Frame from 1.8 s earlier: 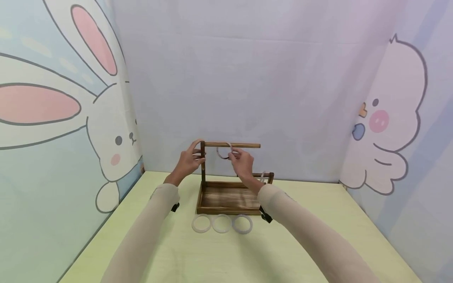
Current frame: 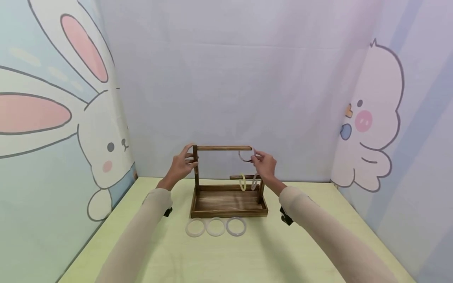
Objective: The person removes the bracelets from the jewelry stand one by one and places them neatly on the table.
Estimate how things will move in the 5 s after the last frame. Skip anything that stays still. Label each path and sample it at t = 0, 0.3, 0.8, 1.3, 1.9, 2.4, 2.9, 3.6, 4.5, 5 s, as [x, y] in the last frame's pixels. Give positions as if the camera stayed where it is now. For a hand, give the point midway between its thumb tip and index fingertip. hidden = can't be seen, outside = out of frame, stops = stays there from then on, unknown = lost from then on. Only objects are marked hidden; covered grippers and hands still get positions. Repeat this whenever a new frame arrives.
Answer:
white and brown marbled bangle: [246, 153] [248, 154] [252, 155] [255, 160] [255, 168] [250, 179] [251, 197] [257, 219] [256, 224] [256, 225]
right hand: [253, 154] [255, 155] [259, 156] [263, 161] [263, 168] [259, 179] [260, 197] [265, 220] [265, 224] [266, 225]

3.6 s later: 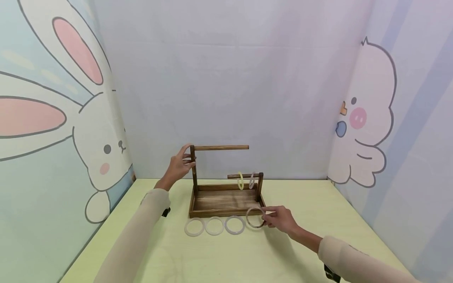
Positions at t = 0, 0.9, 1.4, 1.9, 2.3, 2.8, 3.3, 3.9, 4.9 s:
right hand: [264, 217] [263, 222] [264, 223] [265, 224] [265, 224] [265, 224] [263, 216] [257, 208] [248, 194]

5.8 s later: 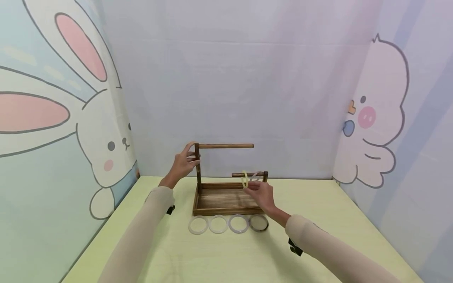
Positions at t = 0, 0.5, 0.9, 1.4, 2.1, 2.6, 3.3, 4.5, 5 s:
yellow bangle: [245, 179] [244, 180] [243, 180] [241, 181] [236, 181] [233, 181] [230, 186] [221, 213] [217, 223]
right hand: [246, 188] [246, 187] [246, 187] [245, 185] [240, 185] [237, 184] [235, 189] [227, 214] [224, 222]

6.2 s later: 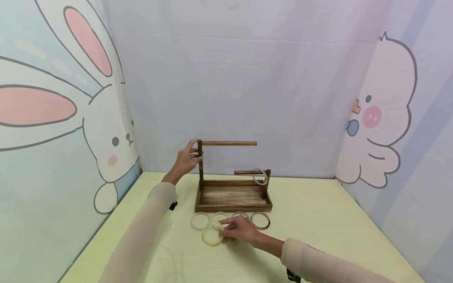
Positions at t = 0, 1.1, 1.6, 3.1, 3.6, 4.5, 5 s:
right hand: [219, 231] [219, 234] [218, 235] [236, 219] [249, 210] [267, 193] [268, 186]

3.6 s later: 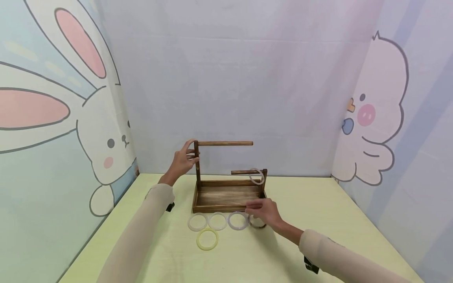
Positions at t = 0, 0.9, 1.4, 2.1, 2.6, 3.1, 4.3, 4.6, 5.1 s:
pale pink translucent bangle: [256, 176] [256, 176] [256, 176] [255, 177] [253, 177] [246, 176] [235, 177] [232, 180] [229, 190]
right hand: [247, 210] [264, 193] [265, 186] [262, 183] [260, 182] [253, 181] [240, 181] [239, 183] [236, 191]

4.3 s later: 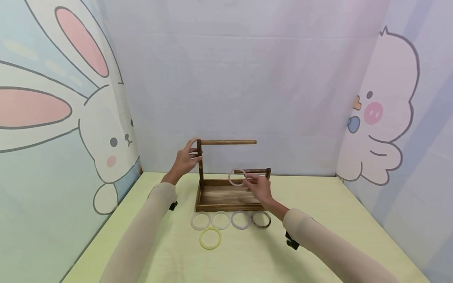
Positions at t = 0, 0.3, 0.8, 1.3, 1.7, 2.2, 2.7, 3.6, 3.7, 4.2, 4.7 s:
pale pink translucent bangle: [238, 177] [235, 179] [232, 190] [232, 204] [230, 214] [230, 222] [231, 231] [231, 236] stops
right hand: [244, 180] [242, 182] [239, 191] [240, 203] [237, 214] [238, 222] [238, 230] [240, 235] stops

